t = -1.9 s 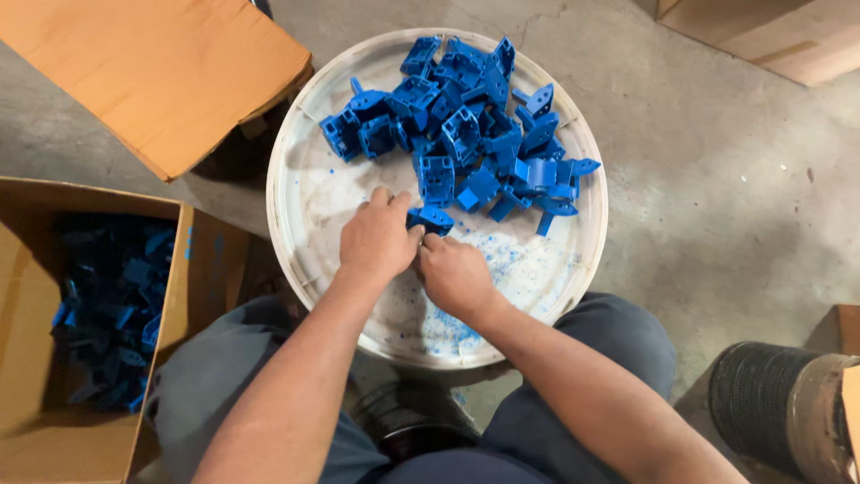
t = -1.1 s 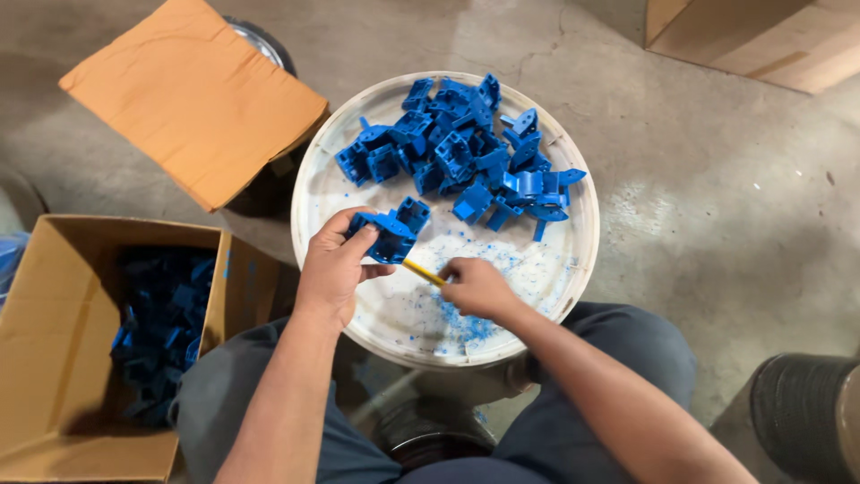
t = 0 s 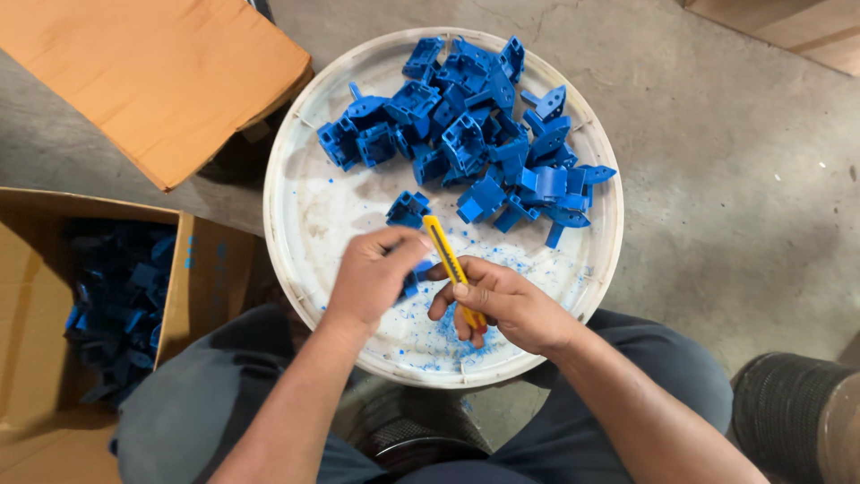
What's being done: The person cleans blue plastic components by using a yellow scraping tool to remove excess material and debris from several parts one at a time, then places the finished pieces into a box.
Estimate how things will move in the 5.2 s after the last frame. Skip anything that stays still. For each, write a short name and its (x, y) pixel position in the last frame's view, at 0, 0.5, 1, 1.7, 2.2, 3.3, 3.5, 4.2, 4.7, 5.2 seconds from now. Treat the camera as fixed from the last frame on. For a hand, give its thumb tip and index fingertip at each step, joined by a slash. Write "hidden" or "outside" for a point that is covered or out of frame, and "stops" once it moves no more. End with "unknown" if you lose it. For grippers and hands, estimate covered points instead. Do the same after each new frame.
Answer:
blue plastic component: (414, 278) (411, 287) (424, 287) (420, 273) (437, 278) (411, 252) (411, 257) (419, 293) (426, 298) (426, 299)
yellow utility knife: (451, 268) (435, 277) (446, 270) (471, 252) (477, 262) (476, 264) (479, 257) (448, 285) stops
left hand: (425, 242)/(433, 247) (432, 246)/(437, 252) (444, 252)/(443, 266) (423, 265)/(434, 252) (437, 274)/(436, 256) (402, 250)/(398, 226) (404, 251)/(405, 232) (416, 238)/(415, 239) (428, 245)/(423, 239) (430, 246)/(425, 240)
right hand: (460, 288)/(432, 275) (455, 313)/(428, 279) (459, 288)/(442, 291) (483, 262)/(466, 234) (454, 275)/(460, 257) (458, 273)/(465, 261) (461, 266)/(462, 249) (431, 312)/(432, 277) (411, 343)/(443, 291) (411, 342)/(450, 293)

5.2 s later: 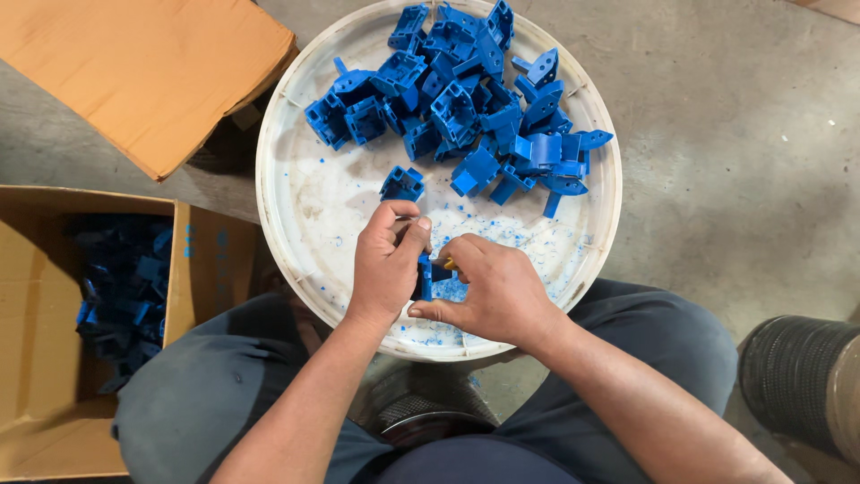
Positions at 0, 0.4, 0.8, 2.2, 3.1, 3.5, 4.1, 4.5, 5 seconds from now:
yellow utility knife: (450, 263) (448, 264) (450, 266) (446, 275) (444, 290) (450, 267) (448, 277) (445, 268) (445, 270)
right hand: (414, 318)/(450, 268) (415, 319)/(452, 272) (416, 318)/(454, 271) (410, 314)/(456, 287) (405, 307)/(452, 302) (415, 327)/(456, 274) (413, 318)/(461, 285) (409, 316)/(452, 274) (409, 313)/(452, 275)

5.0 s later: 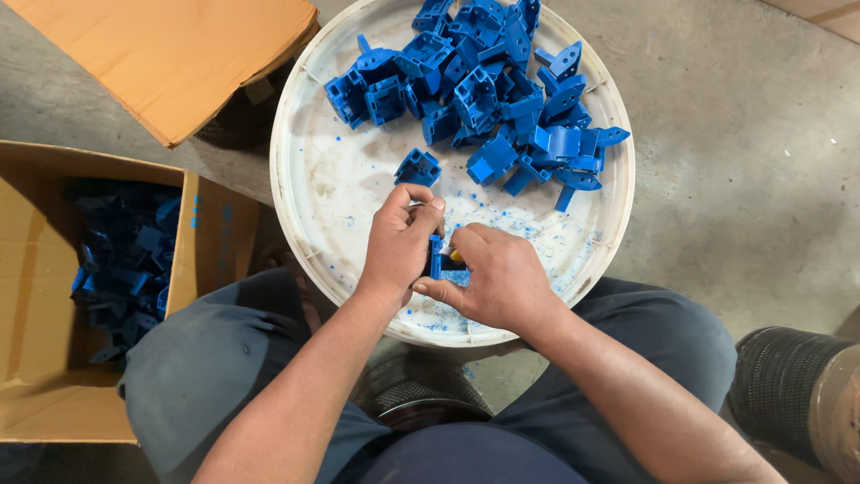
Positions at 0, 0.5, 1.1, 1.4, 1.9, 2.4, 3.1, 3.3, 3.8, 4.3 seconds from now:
blue plastic component: (438, 257) (437, 258) (436, 253) (436, 254) (435, 253) (434, 248) (432, 248) (432, 249) (433, 248) (430, 241)
yellow utility knife: (456, 254) (454, 256) (454, 263) (455, 261) (453, 271) (465, 249) (468, 230) (465, 235) (459, 244) (474, 228)
left hand: (442, 203)/(437, 207) (441, 204)/(436, 207) (436, 202)/(432, 204) (436, 202)/(429, 203) (437, 200)/(429, 204) (427, 198)/(426, 203) (418, 200)/(434, 220) (420, 200)/(436, 220) (423, 200)/(438, 224) (420, 192)/(425, 225)
right hand: (417, 294)/(462, 260) (418, 294)/(462, 263) (416, 289)/(462, 267) (417, 291)/(463, 266) (417, 290)/(467, 277) (431, 275)/(459, 262) (431, 284)/(463, 237) (426, 285)/(467, 245) (422, 288)/(462, 252) (440, 267)/(468, 233)

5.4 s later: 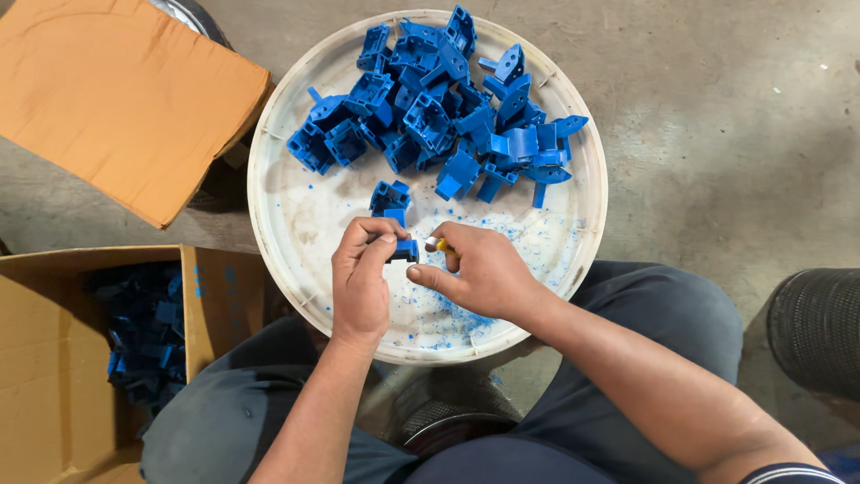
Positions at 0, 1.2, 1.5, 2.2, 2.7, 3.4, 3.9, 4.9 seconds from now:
blue plastic component: (399, 245) (399, 256) (393, 262) (395, 268) (398, 269) (396, 264) (398, 260) (407, 264)
yellow utility knife: (441, 245) (439, 258) (433, 262) (418, 273) (417, 272) (448, 212) (436, 249) (436, 255)
left hand: (389, 238)/(394, 236) (388, 223)/(389, 232) (372, 214)/(381, 241) (389, 220)/(384, 242) (394, 221)/(388, 245) (382, 216)/(387, 244) (395, 217)/(397, 236) (413, 224)/(407, 246)
right hand: (412, 278)/(439, 253) (418, 269)/(444, 269) (421, 265)/(414, 266) (415, 278)/(412, 267) (414, 280)/(411, 263) (450, 221)/(439, 205) (418, 273)/(424, 241) (408, 304)/(438, 258)

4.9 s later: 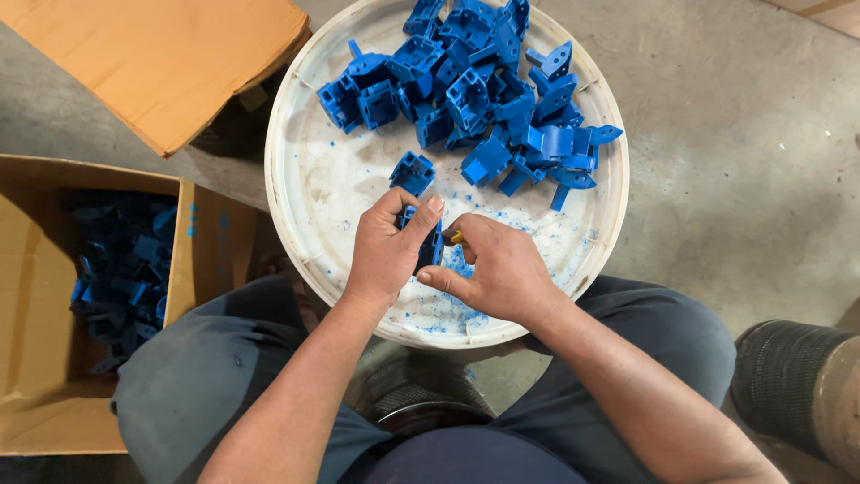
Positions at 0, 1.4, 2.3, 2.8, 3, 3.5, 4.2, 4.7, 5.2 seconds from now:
blue plastic component: (426, 242) (425, 237) (425, 240) (425, 239) (424, 237) (425, 221) (427, 222) (436, 245) (422, 230)
yellow utility knife: (457, 238) (450, 247) (449, 249) (450, 258) (450, 263) (462, 239) (457, 254) (457, 247) (457, 240)
left hand: (440, 203)/(428, 224) (423, 189)/(421, 214) (430, 192)/(428, 214) (423, 190)/(422, 214) (419, 188)/(413, 217) (391, 184)/(408, 202) (393, 186)/(409, 205) (431, 200)/(432, 213) (411, 182)/(411, 202)
right hand: (421, 282)/(457, 242) (416, 293)/(454, 252) (416, 284)/(452, 255) (415, 281)/(459, 265) (417, 280)/(460, 269) (426, 255)/(462, 259) (430, 257)/(464, 267) (459, 220)/(470, 224) (444, 250)/(458, 255)

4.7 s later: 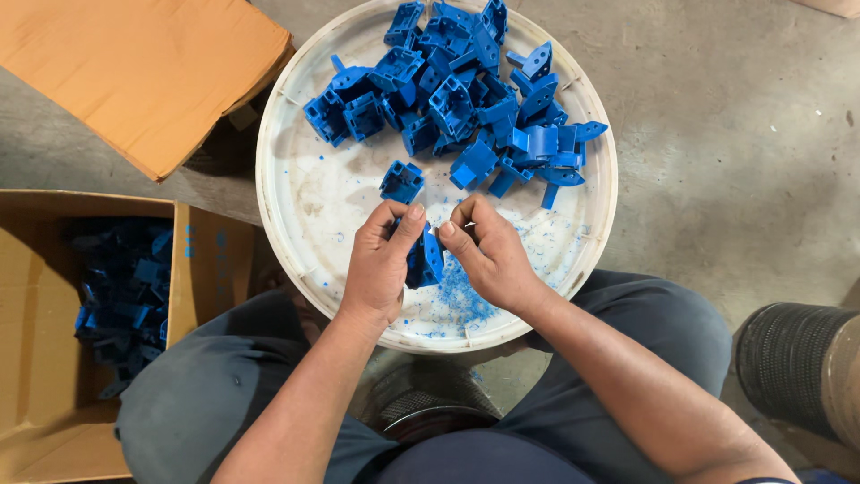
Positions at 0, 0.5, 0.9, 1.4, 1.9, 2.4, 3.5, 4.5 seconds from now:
blue plastic component: (423, 255) (409, 242) (412, 242) (414, 243) (414, 242) (415, 247) (414, 241) (419, 236)
left hand: (415, 211)/(418, 224) (394, 195)/(395, 214) (395, 194)/(399, 219) (399, 196)/(403, 220) (401, 196)/(403, 221) (412, 200)/(412, 219) (394, 201)/(404, 217) (392, 202)/(397, 200)
right hand: (444, 229)/(456, 232) (432, 260)/(446, 263) (415, 278)/(435, 239) (412, 278)/(438, 245) (414, 278)/(438, 245) (412, 284)/(457, 275) (417, 285)/(443, 246) (428, 259)/(453, 264)

